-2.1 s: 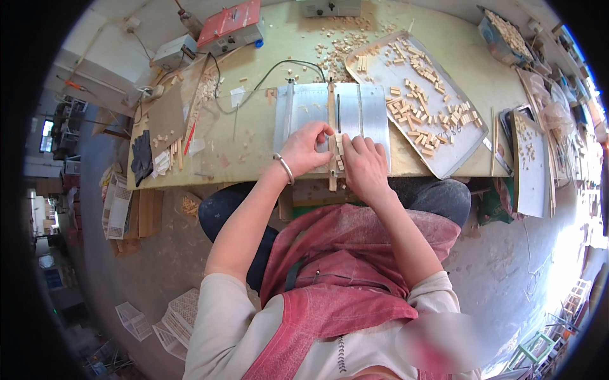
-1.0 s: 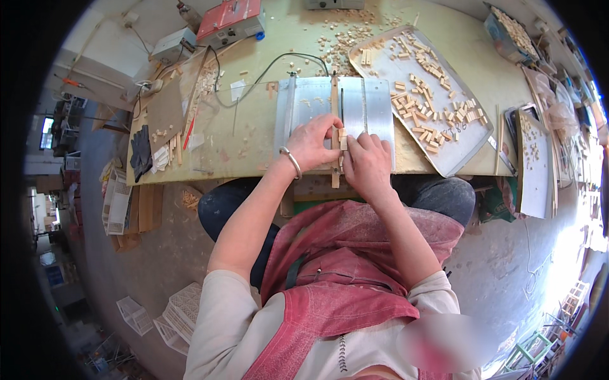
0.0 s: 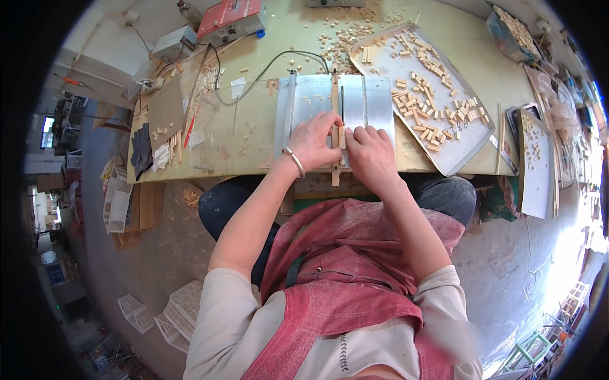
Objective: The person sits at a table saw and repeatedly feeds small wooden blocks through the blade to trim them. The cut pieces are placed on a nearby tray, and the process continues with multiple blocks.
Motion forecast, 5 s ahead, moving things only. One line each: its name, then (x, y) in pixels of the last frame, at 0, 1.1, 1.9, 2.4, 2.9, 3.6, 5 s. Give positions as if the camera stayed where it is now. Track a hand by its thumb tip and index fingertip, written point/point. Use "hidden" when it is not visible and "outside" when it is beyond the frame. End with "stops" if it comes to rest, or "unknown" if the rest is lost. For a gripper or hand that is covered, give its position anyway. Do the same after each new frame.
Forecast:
bunch of small wooden blocks: (342, 137) (340, 137) (342, 124) (342, 114) (340, 127) hidden hidden
long thin wooden stick: (501, 143) (501, 143) (501, 143) (501, 143) (501, 143) (501, 143) (394, 143)
left hand: (340, 148)/(336, 127) (339, 148)/(335, 128) (338, 137)/(334, 116) (338, 127)/(333, 106) (335, 140)/(332, 119) (344, 171)/(345, 168) (329, 219)/(330, 216)
right hand: (354, 148)/(348, 136) (350, 151)/(346, 136) (439, 150)/(445, 134) (468, 155)/(473, 147) (469, 153)/(473, 146) (469, 154)/(472, 148) (438, 159)/(438, 158)

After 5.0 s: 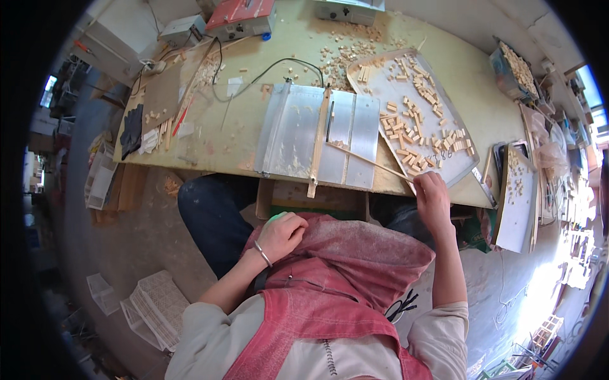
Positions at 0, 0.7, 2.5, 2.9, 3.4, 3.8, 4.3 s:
long thin wooden stick: (375, 163) (429, 127) (456, 185) (460, 146) (452, 152) stops
right hand: (416, 185)/(417, 184) (434, 143)/(435, 143) (452, 178)/(451, 175) (458, 146)/(456, 141) (423, 172)/(425, 171) (417, 161)/(429, 169) (420, 166)/(429, 168)

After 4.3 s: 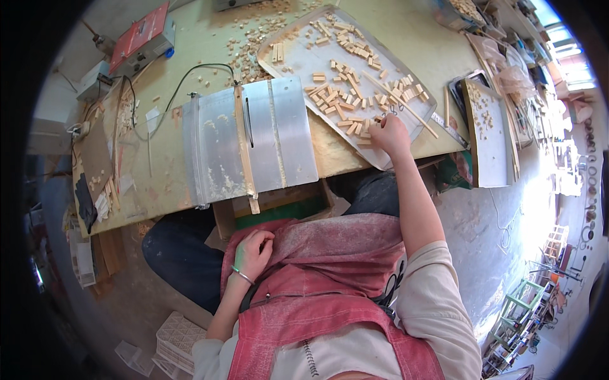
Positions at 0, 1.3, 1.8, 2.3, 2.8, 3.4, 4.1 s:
bunch of small wooden blocks: (371, 126) (380, 128) (379, 129) (358, 144) (290, 170) (262, 164) (262, 164)
left hand: (270, 242)/(270, 238) (270, 241)/(272, 237) (270, 241)/(272, 237) (272, 241)/(272, 237) (259, 249)/(258, 245) (239, 192)/(237, 176) (275, 201)/(277, 196)
right hand: (371, 128)/(382, 127) (394, 124)/(397, 125) (375, 139)/(384, 121) (359, 158)/(364, 132) (298, 182)/(297, 154) (293, 166)/(289, 148) (412, 189)/(414, 177)

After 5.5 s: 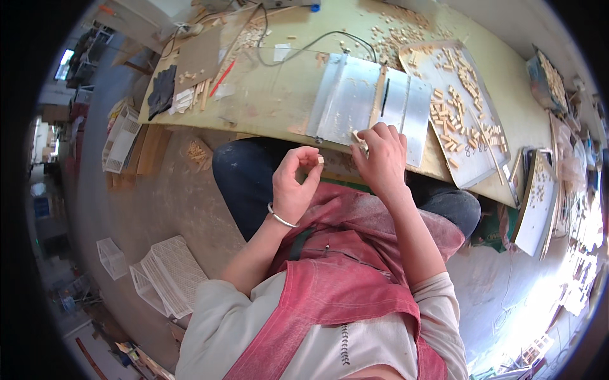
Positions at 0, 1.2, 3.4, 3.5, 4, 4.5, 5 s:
left hand: (319, 164)/(315, 153) (366, 152)/(371, 146) (376, 148)/(379, 127) (376, 148)/(379, 128) (375, 149)/(377, 132) (375, 149)/(378, 124) (372, 151)/(379, 127)
right hand: (357, 146)/(361, 139) (381, 150)/(383, 146) (393, 131)/(389, 125) (393, 131)/(387, 126) (395, 125)/(396, 127) (393, 131)/(390, 129) (385, 146)/(386, 147)

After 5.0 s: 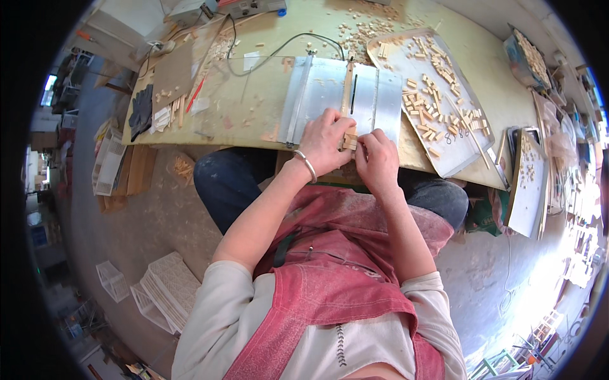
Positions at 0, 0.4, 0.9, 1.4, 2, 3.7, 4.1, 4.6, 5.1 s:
bunch of small wooden blocks: (350, 142) (349, 141) (349, 140) (351, 132) (352, 118) (357, 112) (359, 111) (358, 113) (358, 123)
left hand: (347, 149)/(352, 124) (349, 150)/(351, 125) (348, 152)/(351, 126) (342, 143)/(344, 117) (342, 128)/(346, 107) (339, 136)/(338, 121) (332, 124)/(335, 113) (330, 123)/(334, 113) (335, 126)/(341, 119)
right hand: (360, 144)/(361, 144) (362, 149)/(362, 146) (358, 152)/(358, 135) (358, 146)/(357, 125) (359, 133)/(358, 111) (363, 126)/(364, 108) (367, 108)/(365, 101) (361, 101)/(360, 101) (367, 123)/(365, 112)

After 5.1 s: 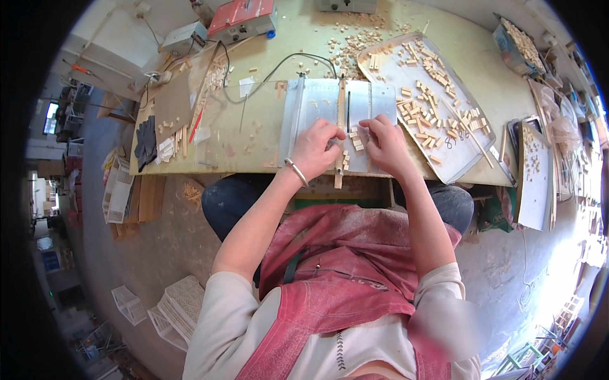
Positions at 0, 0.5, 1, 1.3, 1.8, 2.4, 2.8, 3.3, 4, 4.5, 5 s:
left hand: (333, 146)/(339, 137) (340, 148)/(340, 132) (340, 143)/(341, 132) (346, 142)/(344, 134) (345, 147)/(344, 135) (344, 158)/(344, 132) (345, 159)/(344, 133) (345, 158)/(344, 134) (343, 158)/(341, 134) (342, 152)/(340, 131) (343, 143)/(341, 121)
right hand: (365, 139)/(361, 128) (362, 153)/(359, 135) (359, 155)/(357, 138) (361, 157)/(356, 142) (356, 158)/(357, 143) (353, 159)/(357, 139) (355, 159)/(356, 150) (356, 157)/(355, 145) (354, 155)/(352, 143) (371, 158)/(370, 151) (463, 169)/(464, 160)

